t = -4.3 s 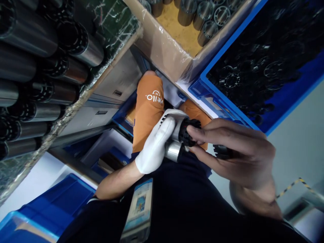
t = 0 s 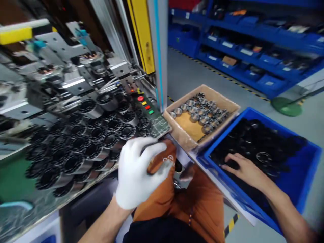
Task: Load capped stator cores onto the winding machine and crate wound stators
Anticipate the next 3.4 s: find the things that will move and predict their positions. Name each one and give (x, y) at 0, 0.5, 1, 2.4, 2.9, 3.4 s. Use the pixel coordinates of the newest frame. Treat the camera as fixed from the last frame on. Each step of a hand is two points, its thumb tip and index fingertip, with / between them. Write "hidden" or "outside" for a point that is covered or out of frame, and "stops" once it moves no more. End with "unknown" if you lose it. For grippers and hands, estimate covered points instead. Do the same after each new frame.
second pair of steel stator cores: hidden hidden hidden (181, 205) (182, 204) (173, 198)
second handful of black end caps: hidden (241, 156) (239, 169) (212, 227) (209, 226) (215, 222)
left hand: (163, 157)/(163, 148) (188, 113)/(186, 109) (185, 116)/(182, 112) (179, 193)/(190, 182) (180, 202)/(190, 183) (197, 224)/(176, 183)
right hand: (224, 167)/(227, 163) (235, 159)/(235, 152) (231, 170)/(228, 164) (190, 221)/(197, 196) (184, 226)/(197, 198) (195, 218)/(200, 207)

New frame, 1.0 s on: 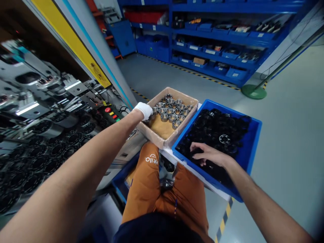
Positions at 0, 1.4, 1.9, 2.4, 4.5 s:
second handful of black end caps: (198, 154) (142, 201) (143, 203) (154, 199) hidden
left hand: (153, 118)/(151, 114) (123, 184)/(139, 173) (127, 191)/(141, 174) (148, 207)/(135, 178) (153, 174)/(162, 178)
right hand: (191, 156)/(192, 152) (134, 204)/(133, 181) (132, 210)/(135, 183) (144, 202)/(143, 191) (185, 159)/(178, 158)

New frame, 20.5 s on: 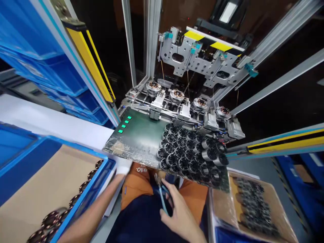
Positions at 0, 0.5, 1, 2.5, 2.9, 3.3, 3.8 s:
blue-handled wire cutters: (161, 190) (141, 166) (149, 151) stops
copper-wound stator: (154, 86) (154, 86) (154, 86) (156, 83) (145, 106) (136, 126) hidden
copper-wound stator: (177, 94) (177, 94) (177, 94) (174, 87) (147, 125) stops
right hand: (164, 212)/(162, 180) (144, 218)/(143, 182) (207, 178)/(198, 175) (170, 98)/(175, 98) (147, 136)/(149, 134) (154, 131)/(154, 126) (230, 112)/(231, 109)

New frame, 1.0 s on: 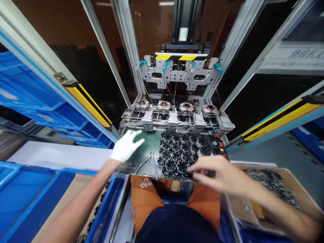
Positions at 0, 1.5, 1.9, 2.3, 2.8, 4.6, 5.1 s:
copper-wound stator: (143, 103) (143, 100) (138, 122) (134, 142) hidden hidden hidden
copper-wound stator: (164, 104) (157, 100) (144, 138) stops
copper-wound stator: (186, 106) (186, 106) (186, 106) (186, 106) (186, 106) (191, 105) (137, 143)
copper-wound stator: (210, 108) (210, 108) (210, 108) (210, 108) (210, 108) (208, 109) (208, 98)
left hand: (143, 139)/(141, 132) (149, 106)/(142, 97) unknown
right hand: (193, 175)/(187, 174) (154, 111)/(159, 110) (144, 149)/(145, 146) (148, 142)/(148, 137) (214, 108)/(215, 105) (208, 110)/(211, 108) (202, 104)/(206, 108)

